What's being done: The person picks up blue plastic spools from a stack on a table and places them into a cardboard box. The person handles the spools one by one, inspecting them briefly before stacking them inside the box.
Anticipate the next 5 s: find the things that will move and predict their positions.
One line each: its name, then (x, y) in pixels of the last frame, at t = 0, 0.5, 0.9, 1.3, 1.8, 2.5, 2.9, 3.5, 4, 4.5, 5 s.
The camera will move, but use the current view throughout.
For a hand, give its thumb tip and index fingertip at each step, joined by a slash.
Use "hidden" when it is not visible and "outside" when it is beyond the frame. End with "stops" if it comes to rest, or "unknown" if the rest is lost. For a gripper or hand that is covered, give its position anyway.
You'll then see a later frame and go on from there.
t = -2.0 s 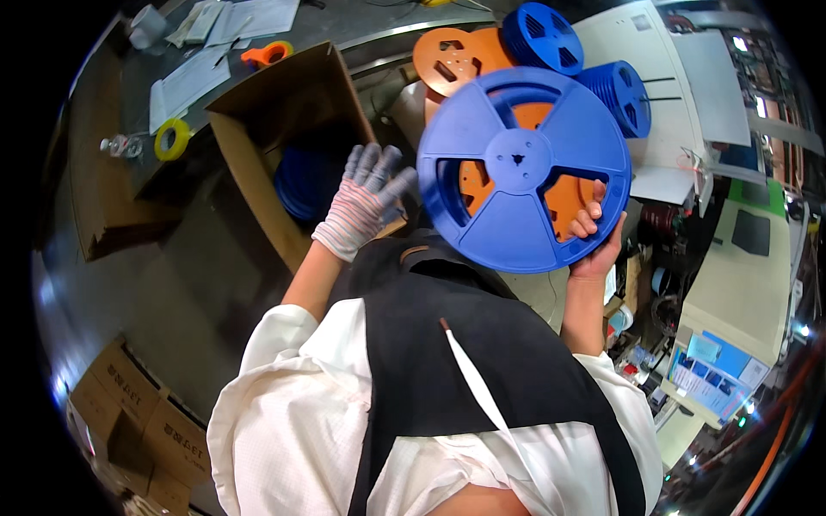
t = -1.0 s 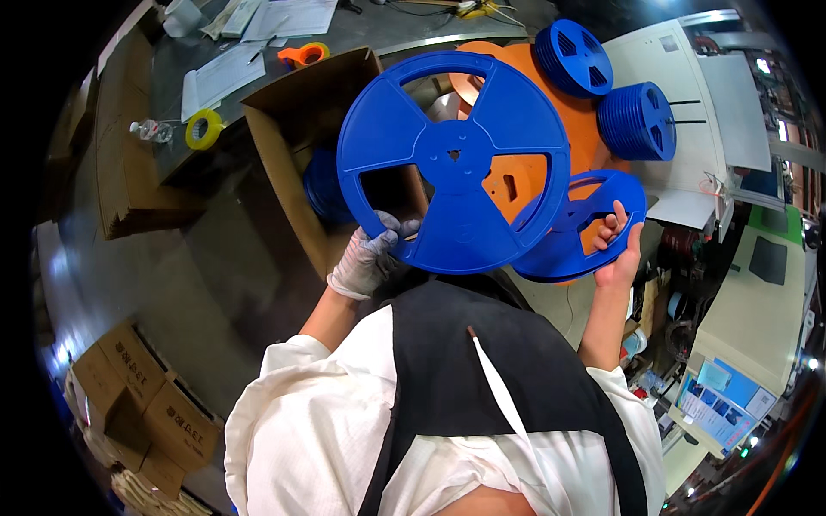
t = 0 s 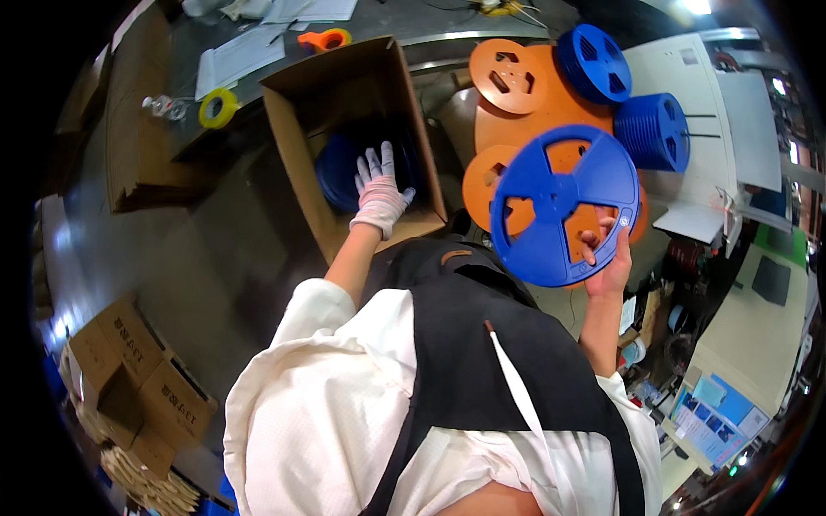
blue plastic spool: (556, 197) (563, 183) (531, 155) (478, 165) (439, 164) (413, 175) (379, 181) (365, 158) (398, 124) hidden hidden
stack of blue spools: (355, 168) (355, 168) (355, 168) (355, 168) (355, 168) (355, 168) (355, 168) (355, 168) (355, 168) (342, 141) (345, 139)
left hand: (409, 190)/(389, 147) (452, 197)/(475, 190) (416, 171)/(437, 190) (363, 175)/(389, 202) (332, 195)/(360, 215) (301, 223)/(338, 235) (286, 239)/(322, 246) (347, 191)/(358, 198) (377, 171)/(380, 167) (336, 194)/(329, 205) (349, 163)/(344, 160)
right hand: (627, 227)/(605, 221) (654, 241)/(635, 242) (678, 217)/(630, 184) (648, 214)/(624, 203) (619, 200)/(595, 195) (525, 164)/(494, 163) (489, 152)/(463, 153) (385, 194)/(388, 175) (397, 130)/(406, 116) (393, 155)/(405, 130) (397, 148)/(403, 123)

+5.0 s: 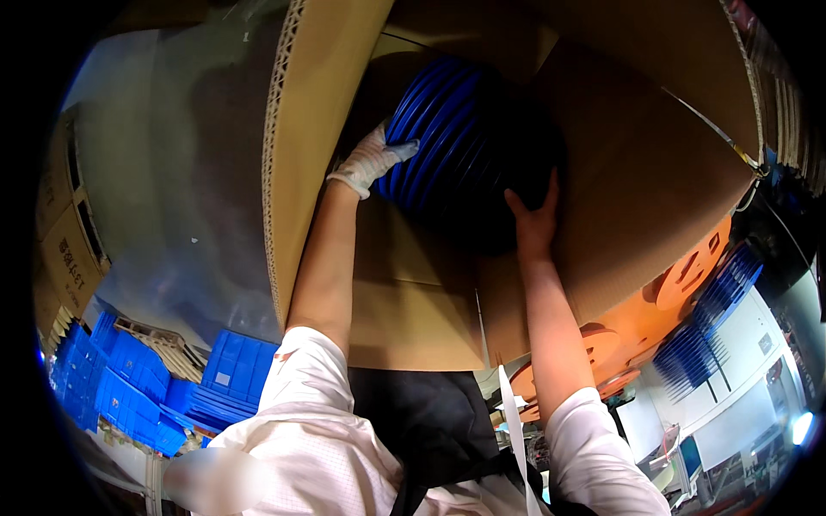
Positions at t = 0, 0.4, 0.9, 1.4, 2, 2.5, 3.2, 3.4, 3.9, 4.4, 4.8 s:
stack of blue spools: (465, 148) (435, 166) (451, 167) (414, 162) (414, 162) (414, 162) (414, 162) (414, 162) (414, 162) hidden hidden
stack of blue spools: (733, 281) (733, 281) (733, 281) (733, 281) (721, 281) (741, 341) outside outside outside (618, 507) (614, 510)
left hand: (416, 144)/(411, 124) (474, 220)/(460, 182) (426, 232)/(409, 189) (357, 310)/(344, 280) (335, 391)/(330, 378) (363, 377)/(353, 356) outside outside outside outside outside
right hand: (507, 194)/(549, 167) (516, 230)/(554, 198) (481, 311)/(520, 273) (639, 347)/(659, 334) (720, 249)/(719, 252) (736, 377)/(736, 361) outside outside outside outside outside

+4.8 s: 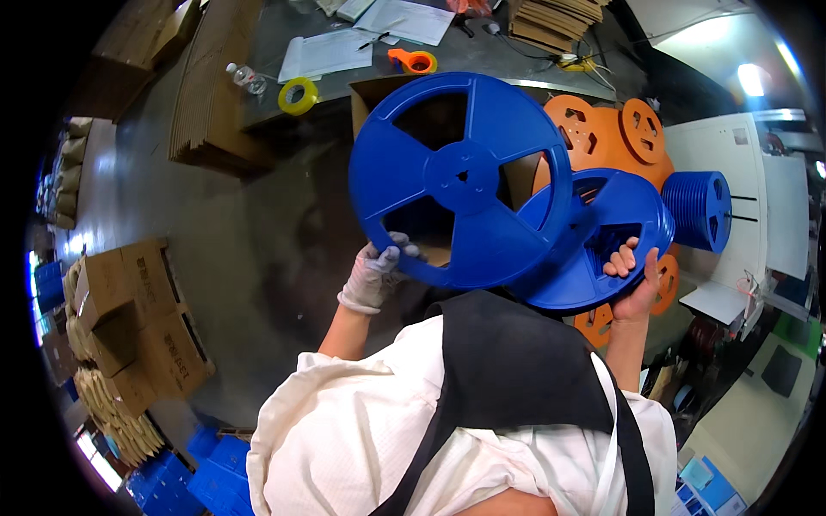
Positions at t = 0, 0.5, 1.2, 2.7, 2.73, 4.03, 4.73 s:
stack of blue spools: (594, 239) (595, 220) (581, 225) (586, 229) (586, 227) (577, 227) (575, 240)
blue plastic spool: (462, 177) (497, 207) (490, 225) hidden hidden hidden hidden
blue plastic spool: hidden hidden hidden (575, 226) (573, 226) (470, 184) (479, 202)
left hand: (395, 248)/(403, 237) (419, 243)/(430, 230) (486, 107)/(482, 103) (474, 193)/(472, 159) (482, 192)/(481, 156) (461, 206)/(475, 180) (419, 209)/(473, 204)
right hand: (657, 249)/(634, 240) (612, 256)/(593, 232) (586, 276)/(576, 240) (676, 298)/(645, 289) (679, 299)/(647, 290) (618, 260)/(593, 242) (600, 256)/(585, 232)

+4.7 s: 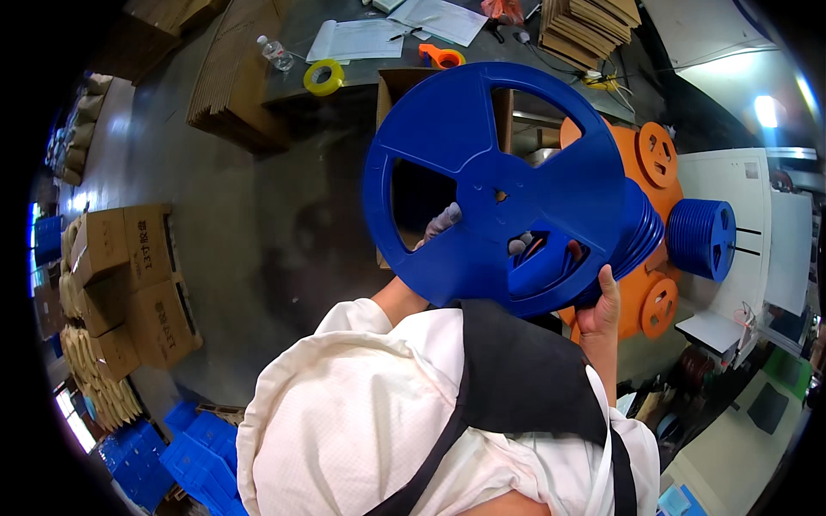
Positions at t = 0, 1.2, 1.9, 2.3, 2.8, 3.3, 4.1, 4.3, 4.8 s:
stack of blue spools: (587, 245) (604, 266) (581, 264) (591, 256) (582, 226) (588, 237) (603, 248) (602, 246) (590, 240)
blue plastic spool: (499, 195) (515, 214) (401, 181) hidden hidden hidden hidden hidden hidden
blue plastic spool: hidden hidden (572, 252) (579, 244) (572, 228) (578, 218) (502, 192) (518, 195) (516, 214)
left hand: (442, 192)/(493, 196) (407, 204)/(422, 201) (378, 185)/(381, 186) (421, 193)/(402, 177) (560, 214)/(549, 160) (511, 219)/(504, 188) (463, 207)/(499, 197) (464, 203)/(499, 195) (437, 83)/(451, 93)
right hand: (610, 263)/(596, 239) (610, 277)/(612, 259) (617, 277)/(613, 263) (639, 286)/(624, 274) (680, 315)/(648, 311) (676, 303)/(642, 290) (626, 260)/(614, 239) (618, 262)/(607, 244) (607, 272)/(602, 255)

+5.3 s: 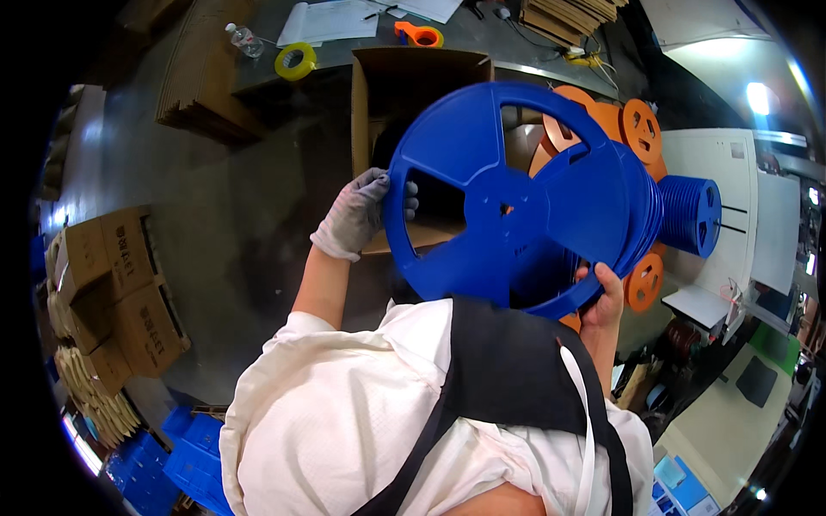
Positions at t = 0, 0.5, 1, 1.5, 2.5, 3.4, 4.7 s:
stack of blue spools: (600, 226) (568, 229) (575, 228) (576, 202) (602, 199) (592, 217) (574, 227)
blue plastic spool: (507, 209) (452, 143) (374, 155) hidden hidden hidden hidden
blue plastic spool: hidden hidden (565, 217) (577, 195) (527, 177) (533, 177) (469, 148)
left hand: (386, 175)/(399, 177) (356, 170)/(371, 164) (376, 174)/(362, 162) (477, 164)/(468, 125) (527, 189)/(520, 165) (433, 144)/(484, 148) (362, 170)/(380, 158)
right hand: (597, 265)/(594, 246) (616, 223)/(597, 208) (628, 240)/(602, 227) (669, 279)/(646, 271) (629, 245)/(588, 210) (614, 253)/(600, 233) (625, 225)/(602, 214)

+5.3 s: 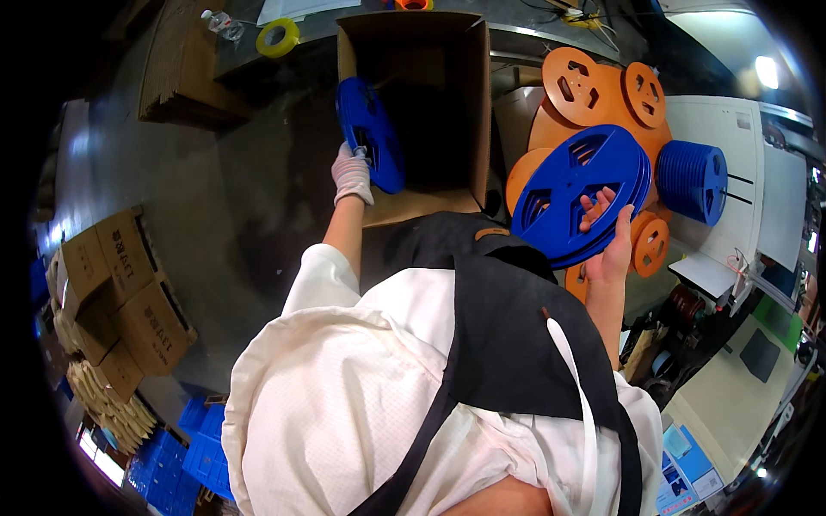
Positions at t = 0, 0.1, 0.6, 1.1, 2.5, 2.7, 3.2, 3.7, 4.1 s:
stack of blue spools: (581, 196) (582, 192) (585, 193) (593, 189) (605, 176) (608, 172) (585, 192) (584, 197) (595, 211)
blue plastic spool: (372, 134) (379, 138) (436, 97) (366, 120) hidden hidden hidden hidden hidden
blue plastic spool: hidden hidden hidden (585, 178) (558, 150) (472, 124) (522, 152) (518, 176) (523, 180)
left hand: (360, 146)/(356, 140) (357, 149)/(357, 142) (335, 153)/(347, 134) (365, 148)/(353, 131) (549, 187)/(522, 138) (475, 164)/(507, 143) (448, 152)/(496, 147) (440, 49)/(445, 55) (404, 170)/(421, 164)
right hand: (633, 206)/(607, 189) (639, 209)/(611, 190) (652, 221)/(626, 196) (663, 242)/(637, 208) (649, 229)/(592, 176) (643, 232)/(627, 209) (622, 215)/(606, 192) (609, 226)/(600, 212) (607, 228)/(600, 220)

